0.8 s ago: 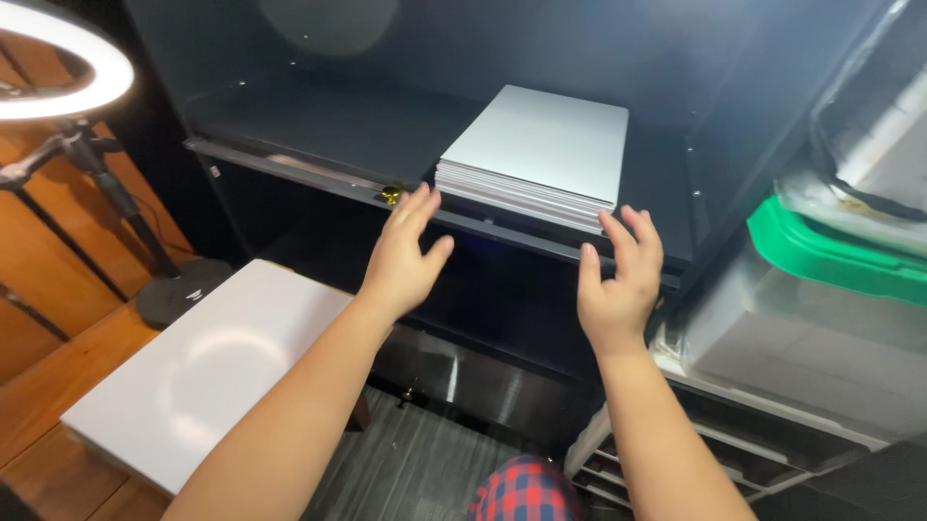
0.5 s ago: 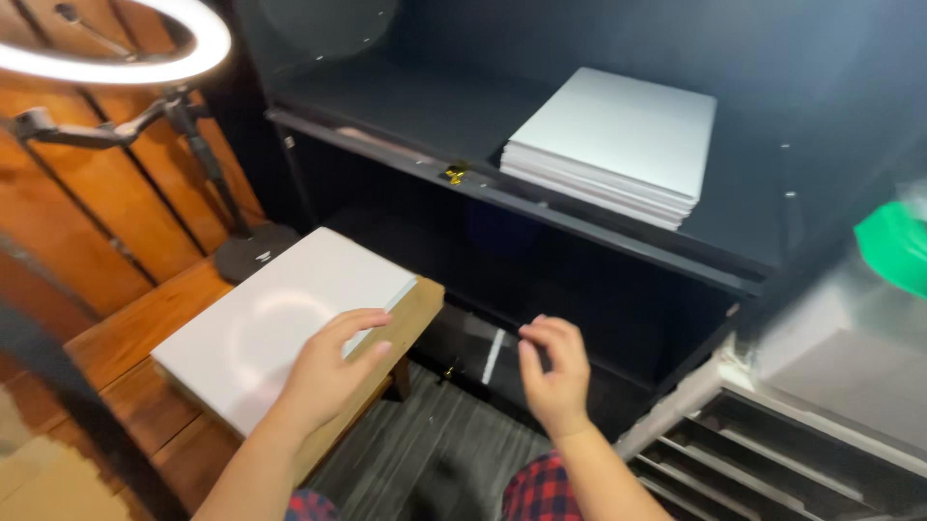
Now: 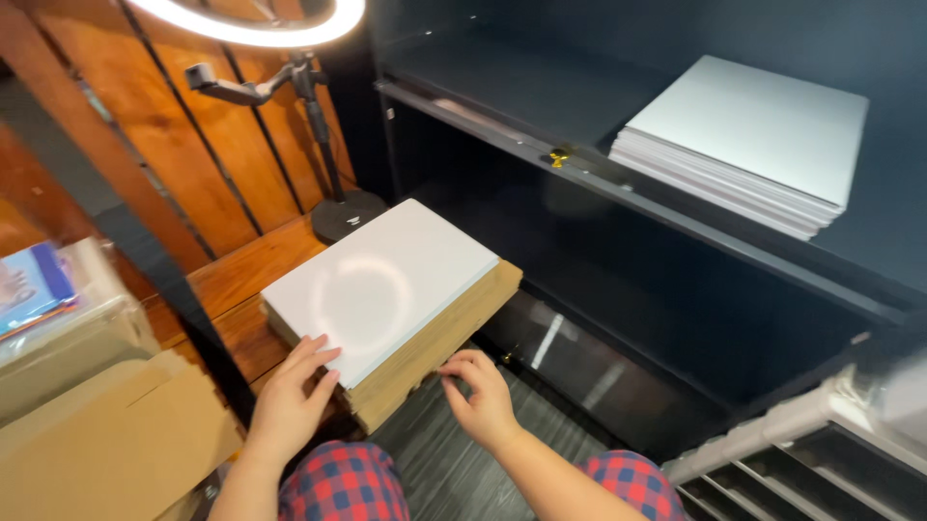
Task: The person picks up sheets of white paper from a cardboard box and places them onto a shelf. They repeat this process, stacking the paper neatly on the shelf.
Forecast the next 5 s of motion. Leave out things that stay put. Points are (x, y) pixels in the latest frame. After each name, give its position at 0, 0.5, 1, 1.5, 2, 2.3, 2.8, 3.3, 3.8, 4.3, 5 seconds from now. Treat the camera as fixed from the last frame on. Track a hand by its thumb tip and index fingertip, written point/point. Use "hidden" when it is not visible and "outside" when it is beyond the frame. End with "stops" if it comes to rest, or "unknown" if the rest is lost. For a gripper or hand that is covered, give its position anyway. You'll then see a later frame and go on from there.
left hand: (334, 374)/(341, 354) (341, 367)/(344, 350) (337, 368)/(337, 359) (335, 368)/(337, 361) (296, 314)/(272, 304) (294, 310)/(263, 280) (295, 308)/(276, 282) (287, 301)/(277, 280) (267, 287)/(272, 274) (269, 294)/(273, 278) (277, 287)/(259, 276)
right hand: (445, 377)/(440, 373) (392, 365)/(391, 332) (406, 373)/(393, 338) (392, 367)/(394, 338) stops

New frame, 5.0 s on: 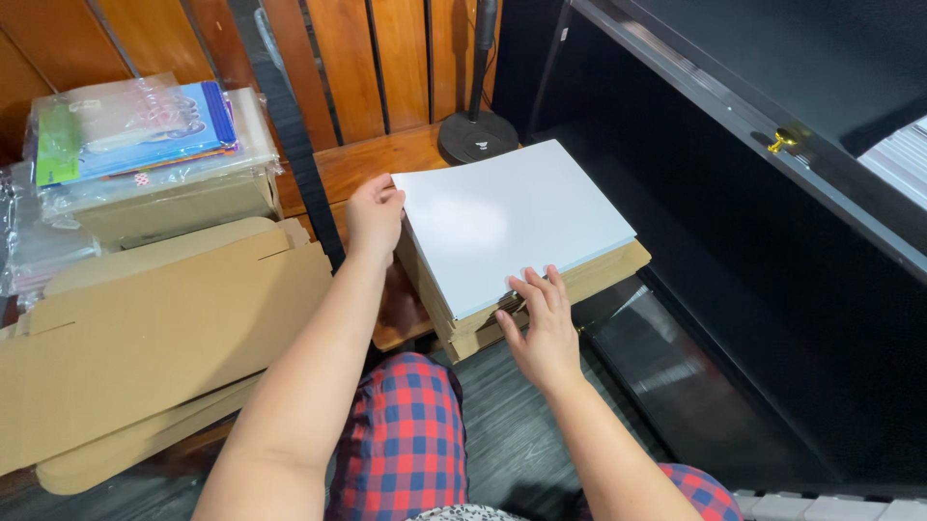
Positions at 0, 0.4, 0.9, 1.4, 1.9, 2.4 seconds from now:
left hand: (402, 194)/(386, 178) (433, 251)/(432, 243) (455, 284)/(455, 278) (458, 284)/(456, 282) (439, 251)/(418, 241) (434, 231)/(406, 222)
right hand: (496, 315)/(511, 284) (501, 313)/(510, 286) (487, 295)/(468, 301) (470, 284)/(463, 301) (471, 291)/(466, 307) (483, 297)/(481, 314)

